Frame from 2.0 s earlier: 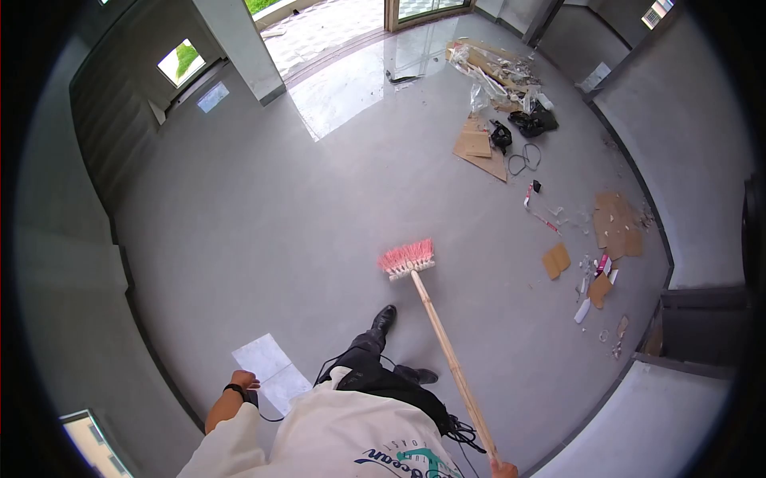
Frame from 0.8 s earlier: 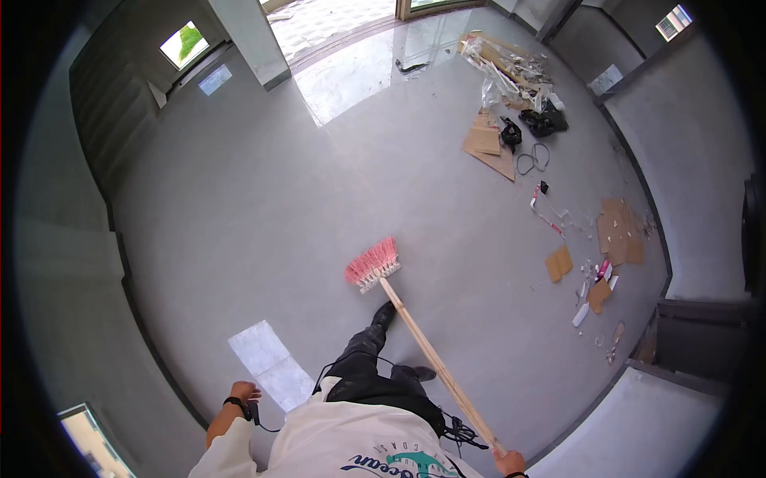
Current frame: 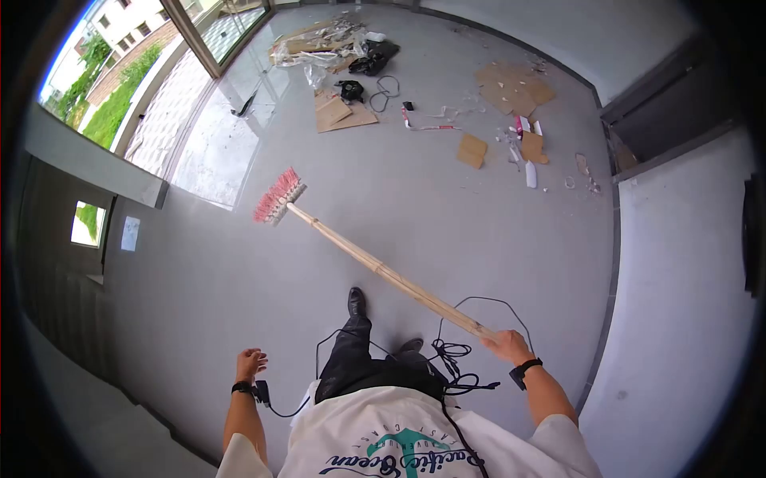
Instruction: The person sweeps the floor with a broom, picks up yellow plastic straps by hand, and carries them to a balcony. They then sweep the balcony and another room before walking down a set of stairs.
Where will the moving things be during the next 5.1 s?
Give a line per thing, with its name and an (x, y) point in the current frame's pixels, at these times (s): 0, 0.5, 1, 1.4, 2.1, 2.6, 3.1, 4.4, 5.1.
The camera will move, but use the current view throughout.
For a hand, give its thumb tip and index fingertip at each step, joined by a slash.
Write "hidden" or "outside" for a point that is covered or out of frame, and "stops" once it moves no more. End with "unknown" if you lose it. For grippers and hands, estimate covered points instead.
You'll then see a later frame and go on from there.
wooden broom with red bristles: (371, 262) (545, 368) (566, 231) (584, 284) (617, 237) (636, 318) (650, 225) (650, 185) (642, 155)
left hand: (258, 354)/(260, 350) (319, 363)/(319, 361) (402, 305)/(399, 304) (450, 309)/(446, 310) (557, 236)/(551, 235) (571, 266)/(568, 268) (599, 230)/(594, 231) (629, 208)/(625, 209) (627, 148)/(623, 149)
right hand: (483, 344)/(497, 346) (561, 456)/(563, 465) (579, 292)/(582, 296) (634, 348)/(636, 357) (644, 291)/(646, 297) (657, 372)/(655, 383) (658, 271)/(656, 281) (676, 237)/(677, 245) (669, 197)/(669, 199)

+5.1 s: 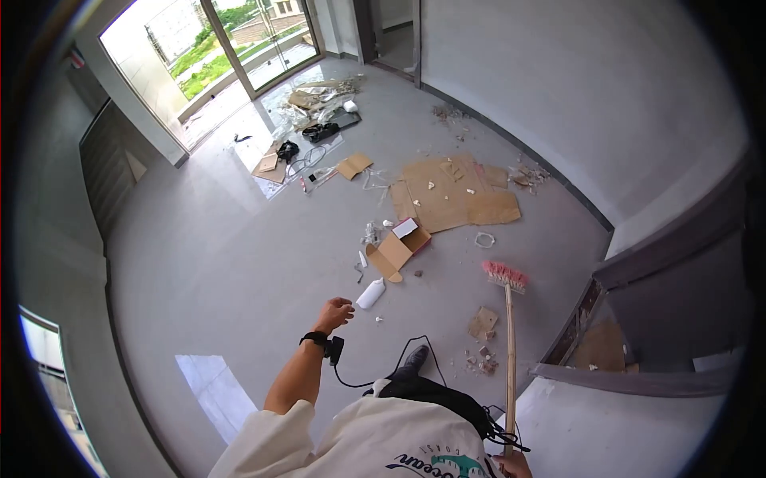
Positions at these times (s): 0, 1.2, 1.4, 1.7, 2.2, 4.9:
wooden broom with red bristles: (511, 356) (559, 349) (547, 338) (479, 385) (253, 418) (121, 130)
left hand: (349, 308)/(350, 306) outside outside outside outside (130, 248)/(131, 252)
right hand: (496, 457)/(499, 459) (602, 344)/(604, 344) (615, 310)/(611, 306) (565, 331)/(571, 303) (149, 404)/(194, 396) (121, 113)/(123, 117)

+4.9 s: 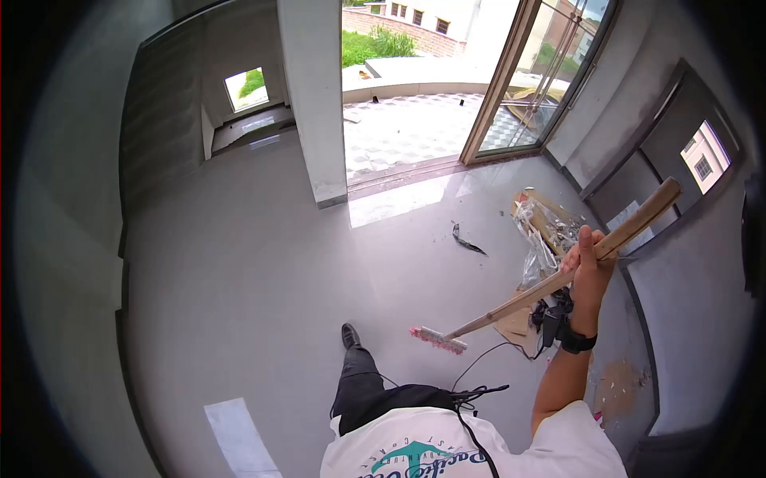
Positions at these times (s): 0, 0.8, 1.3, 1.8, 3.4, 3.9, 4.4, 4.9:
wooden broom with red bristles: (536, 292) outside hidden hidden hidden hidden hidden hidden
left hand: (311, 467)/(310, 468) (226, 240)/(229, 245) unknown
right hand: (575, 203)/(571, 230) outside unknown

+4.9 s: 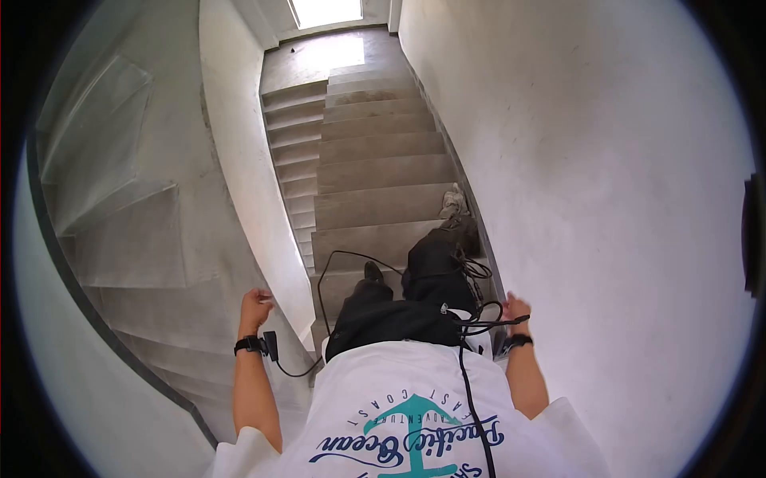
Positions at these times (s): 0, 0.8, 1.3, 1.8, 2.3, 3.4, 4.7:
left hand: (269, 305)/(268, 296) (292, 219)/(293, 220) (292, 199)/(292, 199) (304, 185)/(305, 194) (317, 128)/(316, 131) (311, 143)/(311, 148) (315, 107)/(313, 109)
right hand: (504, 299)/(504, 303) (485, 261)/(485, 262) (453, 191)/(452, 196) (451, 135)/(454, 146) (449, 156)/(451, 163) (422, 59)/(424, 65) (414, 44)/(414, 48)

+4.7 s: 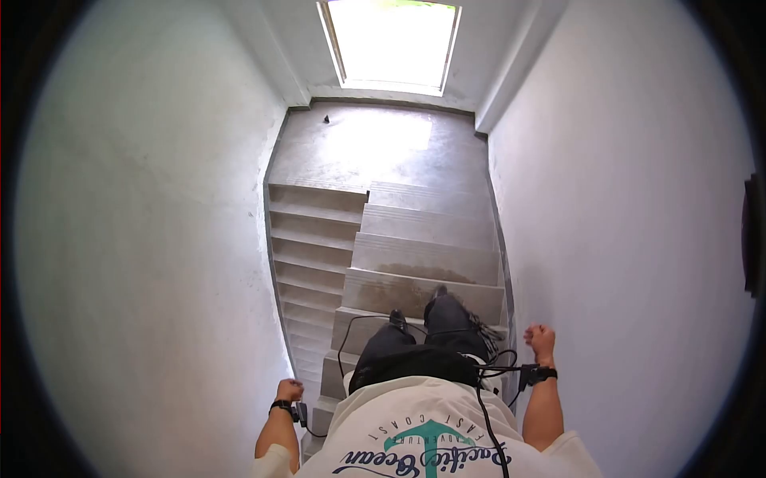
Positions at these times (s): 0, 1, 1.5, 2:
left hand: (304, 387)/(302, 383) (346, 188)/(344, 188) (344, 254)/(346, 257) (347, 155)/(347, 157)
right hand: (531, 324)/(527, 333) (497, 276)/(499, 279) (481, 149)/(481, 155) (475, 186)/(478, 189)

